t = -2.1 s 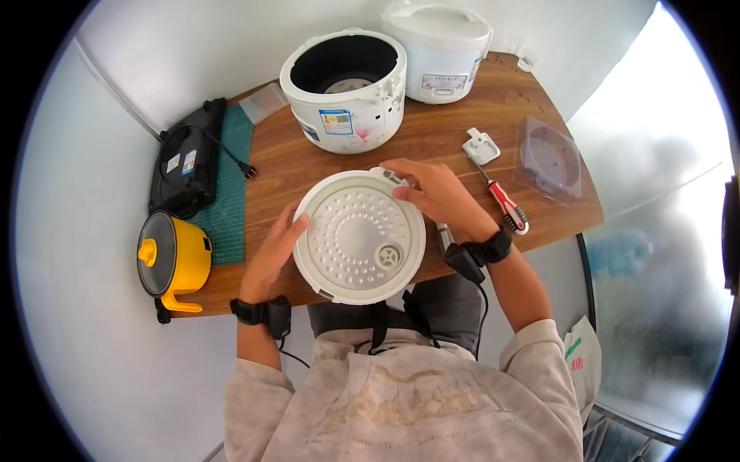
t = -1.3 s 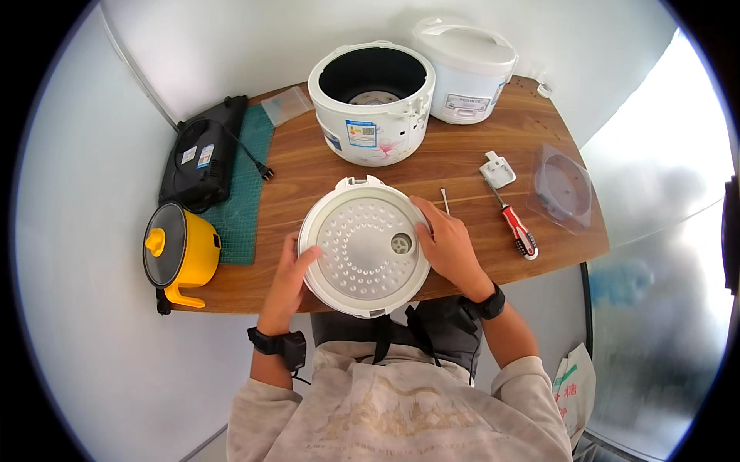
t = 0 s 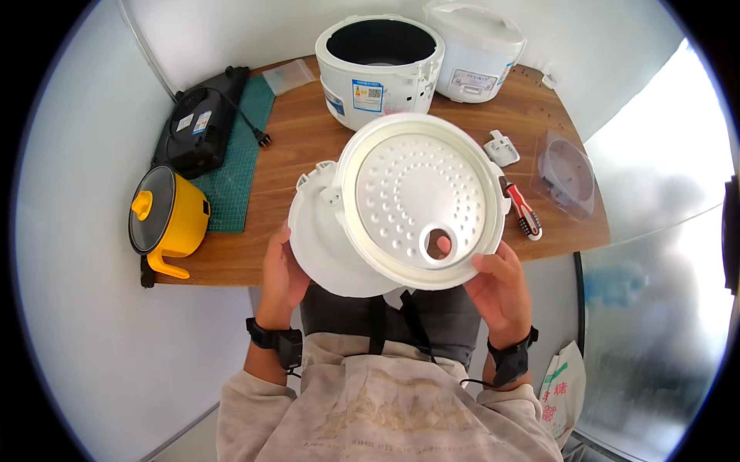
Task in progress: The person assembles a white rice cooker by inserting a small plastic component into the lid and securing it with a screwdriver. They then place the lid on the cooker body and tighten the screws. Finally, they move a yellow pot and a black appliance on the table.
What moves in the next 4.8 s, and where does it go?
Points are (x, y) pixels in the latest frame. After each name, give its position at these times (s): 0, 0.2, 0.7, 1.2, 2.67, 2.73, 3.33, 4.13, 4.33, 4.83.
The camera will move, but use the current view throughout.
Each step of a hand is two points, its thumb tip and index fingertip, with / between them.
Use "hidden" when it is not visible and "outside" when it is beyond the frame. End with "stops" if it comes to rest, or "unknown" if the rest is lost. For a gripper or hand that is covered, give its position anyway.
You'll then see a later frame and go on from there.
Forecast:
round dimpled inner lid plate: (421, 200) (437, 189) (463, 184) (433, 196) (373, 236) (373, 235) (372, 230) (373, 235) (370, 235) (376, 238)
white rice cooker outer lid: (335, 237) (346, 232) (353, 229) (335, 235) hidden hidden (326, 289) (308, 264) (307, 265) hidden
left hand: (286, 224)/(309, 208) (296, 239)/(312, 211) (293, 224)/(315, 200) (294, 215)/(321, 197) (307, 204)/(332, 182) (307, 202)/(332, 183) (296, 193)/(330, 187) (294, 190)/(329, 182) (290, 190)/(329, 182) (285, 191)/(330, 188)
right hand: (477, 259)/(466, 221) (468, 251)/(465, 211) (497, 245)/(502, 208) (484, 235)/(479, 204) (408, 179)/(409, 171) (408, 178)/(409, 168) (412, 173)/(413, 170) (413, 184)/(407, 175) (414, 184)/(406, 176) (417, 177)/(412, 175)

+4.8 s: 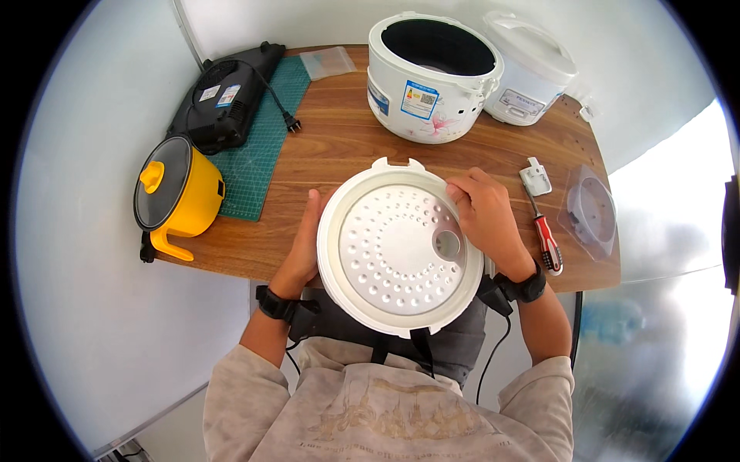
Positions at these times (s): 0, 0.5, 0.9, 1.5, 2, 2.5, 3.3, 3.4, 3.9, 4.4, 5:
left hand: (313, 186)/(359, 189) (331, 195)/(360, 183) (329, 196)/(359, 187) (329, 201)/(358, 189) (340, 214)/(358, 190) (344, 213)/(363, 188) (346, 203)/(360, 190) (346, 204)/(359, 190) (353, 192)/(363, 192) (355, 194)/(361, 190) (349, 197)/(354, 192)
right hand: (453, 193)/(449, 190) (444, 199)/(439, 193) (439, 194)/(438, 187) (434, 194)/(436, 189) (428, 195)/(421, 193) (436, 201)/(424, 195) (438, 192)/(419, 203) (439, 192)/(420, 204) (432, 195)/(420, 201) (433, 195)/(419, 206) (451, 198)/(440, 200)

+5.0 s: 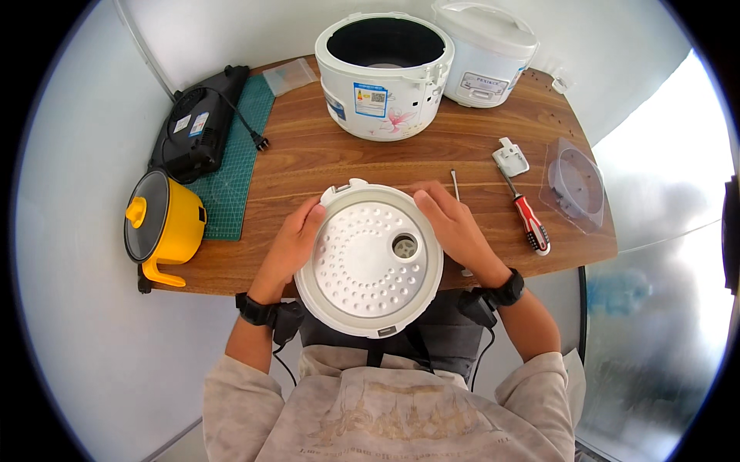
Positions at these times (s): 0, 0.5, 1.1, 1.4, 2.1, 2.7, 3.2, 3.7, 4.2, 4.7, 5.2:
round dimpled inner lid plate: (369, 259) (369, 256) (363, 258) (360, 254) (367, 242) (543, 172) (514, 176) (496, 172) (486, 172) stops
white rice cooker outer lid: hidden hidden hidden hidden (313, 299) (367, 253) (365, 254) (359, 257) (337, 260) (334, 251) (314, 238)
left hand: (321, 206)/(327, 200) (312, 203)/(322, 196) (305, 204)/(328, 207) (294, 207)/(320, 207) (298, 207)/(323, 205) (302, 209)/(325, 208) (298, 210)/(323, 210) (294, 208)/(320, 210) (279, 215)/(306, 217) (258, 219)/(269, 207) (318, 271)/(304, 219)
right hand: (419, 192)/(411, 196) (419, 211)/(416, 217) (411, 220)/(411, 209) (407, 220)/(404, 193) (418, 195)/(414, 183) (585, 180)/(581, 173) (563, 182)/(563, 176) (545, 179)/(550, 170) (489, 234)/(497, 195) (380, 309)/(393, 221) (330, 313)/(351, 231)

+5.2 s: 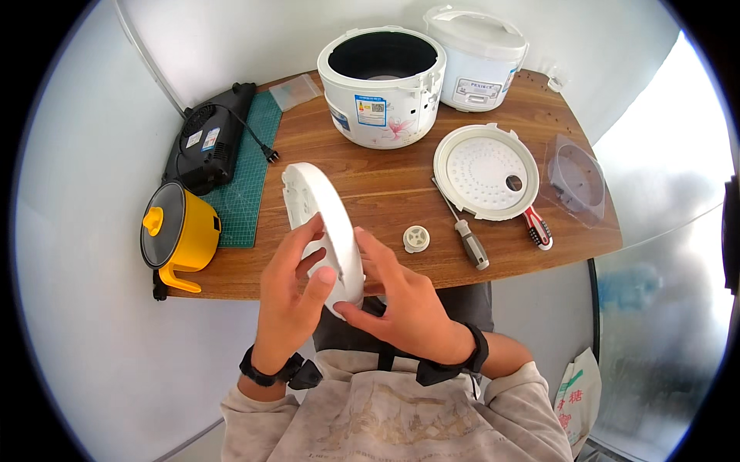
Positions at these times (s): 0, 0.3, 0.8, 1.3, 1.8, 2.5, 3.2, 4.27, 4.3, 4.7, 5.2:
white rice cooker outer lid: (324, 237) (305, 216) (308, 218) (314, 220) (320, 219) (331, 221) (337, 222) (334, 235) (333, 236) (332, 218) (348, 215)
small white plastic steam valve: (416, 238) (416, 238) (416, 238) (417, 239) (408, 242) (364, 238) (347, 240) (349, 240) (349, 240) (364, 233) (378, 227)
left hand: (328, 266)/(315, 220) (307, 255)/(284, 217) (256, 249)/(258, 228) (257, 252)/(260, 232) (271, 264)/(272, 237) (290, 273)/(292, 243) (303, 274)/(302, 245) (311, 275)/(307, 246) (313, 276)/(307, 245) (371, 293)/(345, 255) (399, 278)/(375, 230)
right hand: (340, 307)/(358, 229) (328, 300)/(317, 261) (404, 257)/(406, 208) (418, 254)/(422, 223) (412, 257)/(412, 208) (358, 258)/(364, 219) (359, 266)/(337, 239) (355, 258)/(346, 218) (356, 258)/(346, 216) (357, 278)/(368, 203) (397, 233)/(401, 202)

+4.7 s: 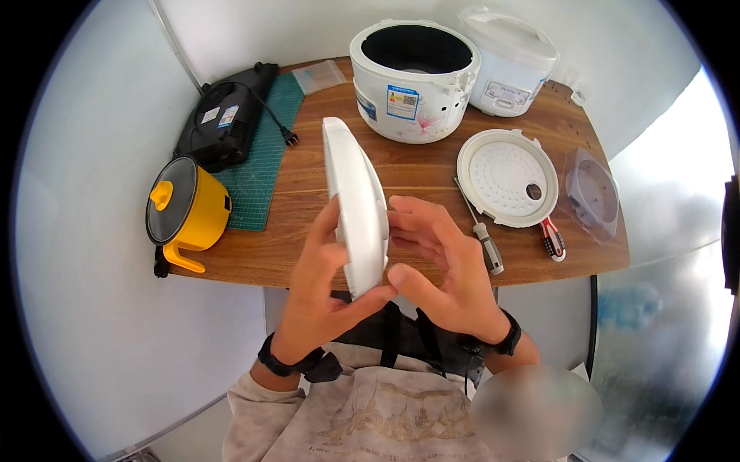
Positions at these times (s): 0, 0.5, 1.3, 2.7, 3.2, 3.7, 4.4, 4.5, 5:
white rice cooker outer lid: (357, 208) (370, 207) (368, 220) (366, 226) (366, 227) (366, 229) (364, 232) stops
small white plastic steam valve: (386, 227) (400, 222) (403, 223) (402, 224) (402, 225) (402, 224) (401, 226) stops
left hand: (389, 289)/(366, 248) (417, 276)/(397, 225) (396, 233)/(401, 203) (387, 227)/(402, 210) (389, 229)/(404, 211) (386, 233)/(407, 206) (383, 238)/(401, 214) (385, 237)/(400, 214) (386, 226)/(397, 216)
right hand: (379, 273)/(397, 197) (419, 230)/(423, 198) (418, 220)/(421, 201) (412, 226)/(419, 202) (411, 234)/(418, 203) (410, 241)/(415, 202) (411, 236)/(414, 203) (412, 227)/(414, 204) (410, 219)/(412, 206)

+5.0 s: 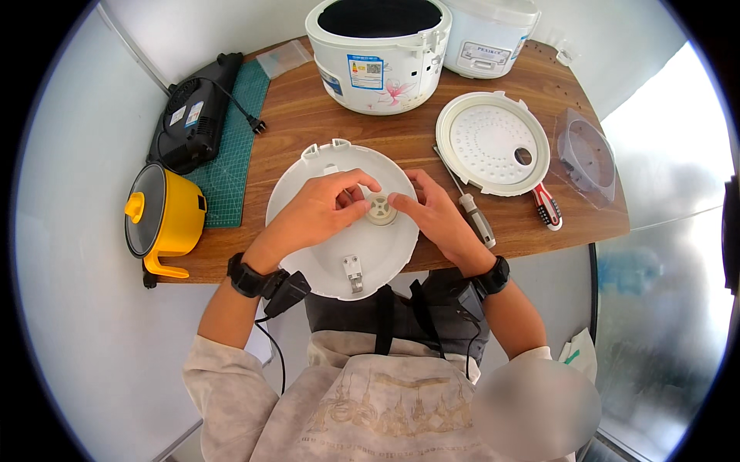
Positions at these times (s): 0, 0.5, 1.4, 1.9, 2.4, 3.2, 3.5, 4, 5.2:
white rice cooker outer lid: (342, 219) (342, 221) (343, 221) (336, 217) (300, 223) (314, 225) (311, 223) (321, 225) (325, 202)
small white plastic steam valve: (380, 209) (382, 209) (383, 211) (354, 207) (311, 200) (306, 186) (303, 190) (306, 188) (351, 188)
left hand: (364, 207)/(375, 194) (366, 204)/(368, 195) (370, 209)/(372, 200) (364, 233)/(360, 183) (285, 239)/(267, 188) (275, 220)/(277, 179) (273, 208)/(279, 181) (273, 203)/(280, 179) (335, 216)/(310, 164)
right hand: (389, 197)/(392, 181) (389, 193)/(392, 182) (388, 196)/(393, 184) (398, 193)/(375, 176) (338, 224)/(316, 187) (325, 200)/(310, 178) (322, 207)/(309, 184) (326, 187)/(312, 172) (367, 231)/(356, 182)

